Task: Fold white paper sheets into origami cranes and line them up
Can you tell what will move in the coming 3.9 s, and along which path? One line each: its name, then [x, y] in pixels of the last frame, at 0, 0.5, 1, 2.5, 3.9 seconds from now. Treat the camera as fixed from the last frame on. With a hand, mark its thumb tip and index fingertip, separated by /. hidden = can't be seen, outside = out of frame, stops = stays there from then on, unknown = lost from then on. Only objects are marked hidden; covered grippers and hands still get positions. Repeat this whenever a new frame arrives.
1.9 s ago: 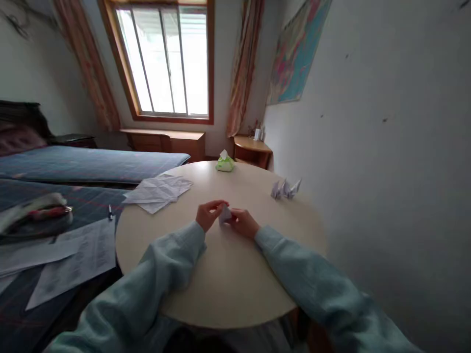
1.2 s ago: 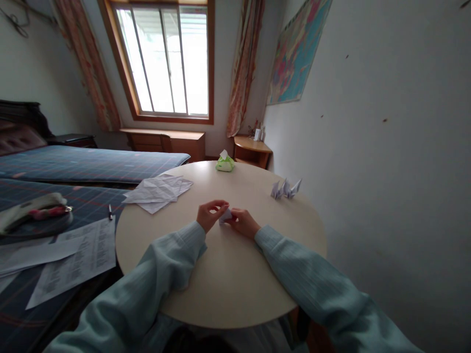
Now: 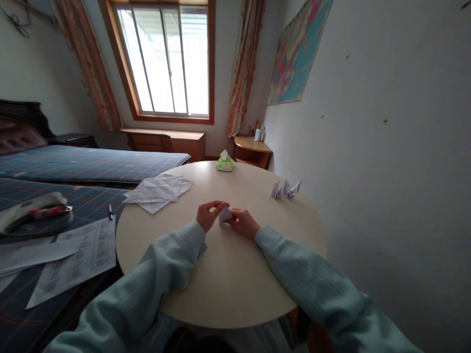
white paper crane: [226, 215] [228, 207] stops
left hand: [225, 204]/[228, 205] [230, 212]/[226, 194] [226, 208]/[221, 209] [223, 211]/[223, 209] [226, 210]/[225, 205]
right hand: [226, 220]/[227, 222] [226, 218]/[226, 217] [231, 210]/[232, 212] [234, 205]/[234, 203] [230, 210]/[229, 211]

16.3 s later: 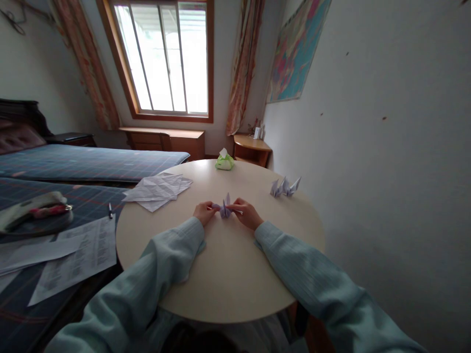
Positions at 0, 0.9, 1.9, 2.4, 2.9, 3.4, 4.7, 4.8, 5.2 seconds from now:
white paper crane: [225, 209] [226, 209] [227, 209] [227, 210] [252, 191] [271, 193] [269, 191] stops
left hand: [220, 208]/[218, 210] [222, 208]/[222, 209] [221, 208]/[219, 209] [222, 209]/[219, 210] [219, 209]/[220, 206] [208, 203]/[209, 199] [177, 198]/[172, 193] stops
right hand: [232, 211]/[225, 209] [231, 208]/[232, 206] [230, 209]/[234, 207] [231, 208]/[233, 207] [256, 192]/[258, 191] [274, 190]/[279, 187] [275, 189]/[276, 186] [275, 190]/[273, 188] [273, 193]/[273, 192]

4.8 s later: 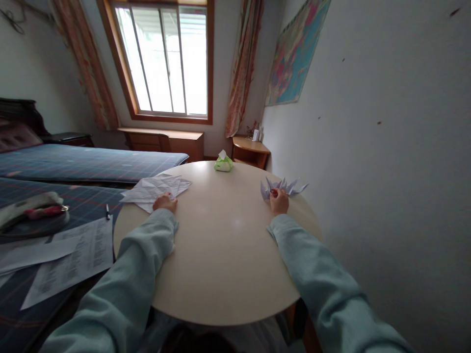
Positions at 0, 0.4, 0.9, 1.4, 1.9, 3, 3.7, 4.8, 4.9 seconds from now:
creased white paper sheet: [160, 187] [160, 187] [160, 187] [162, 186] [161, 163] [197, 188] [196, 188] [218, 212] [218, 213]
left hand: [175, 200]/[171, 195] [174, 198]/[171, 195] [176, 196]/[171, 194] [169, 197]/[170, 192] [166, 184]/[169, 177] [194, 202]/[198, 201] [195, 205]/[195, 197] [217, 217]/[224, 216] [217, 216]/[224, 216]
right hand: [273, 193]/[272, 191] [272, 196]/[271, 194] [272, 198]/[272, 196] [267, 197]/[264, 195] [260, 201]/[256, 202] [295, 189]/[297, 185] [279, 206]/[276, 209] [243, 209]/[234, 208] [244, 208]/[235, 208]

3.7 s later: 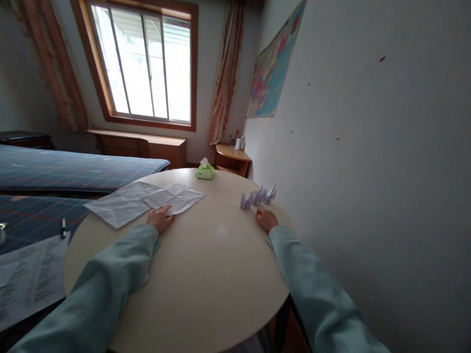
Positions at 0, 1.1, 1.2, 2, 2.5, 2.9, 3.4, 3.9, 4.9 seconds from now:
creased white paper sheet: [174, 198] [197, 224] [198, 225] [198, 224] [199, 223] stops
left hand: [173, 216]/[173, 207] [196, 230]/[204, 227] [196, 228]/[204, 228] [186, 220]/[174, 208] [187, 223]/[176, 205] [186, 219]/[172, 198] [185, 219]/[184, 219] [188, 225]/[187, 221] [180, 217]/[182, 217]
right hand: [260, 214]/[257, 217] [224, 219]/[215, 218] [225, 217]/[216, 218] [216, 223]/[220, 209] [216, 220]/[222, 198] [221, 217]/[220, 211] [224, 217]/[223, 216] [225, 211]/[225, 211] [228, 210]/[224, 214]

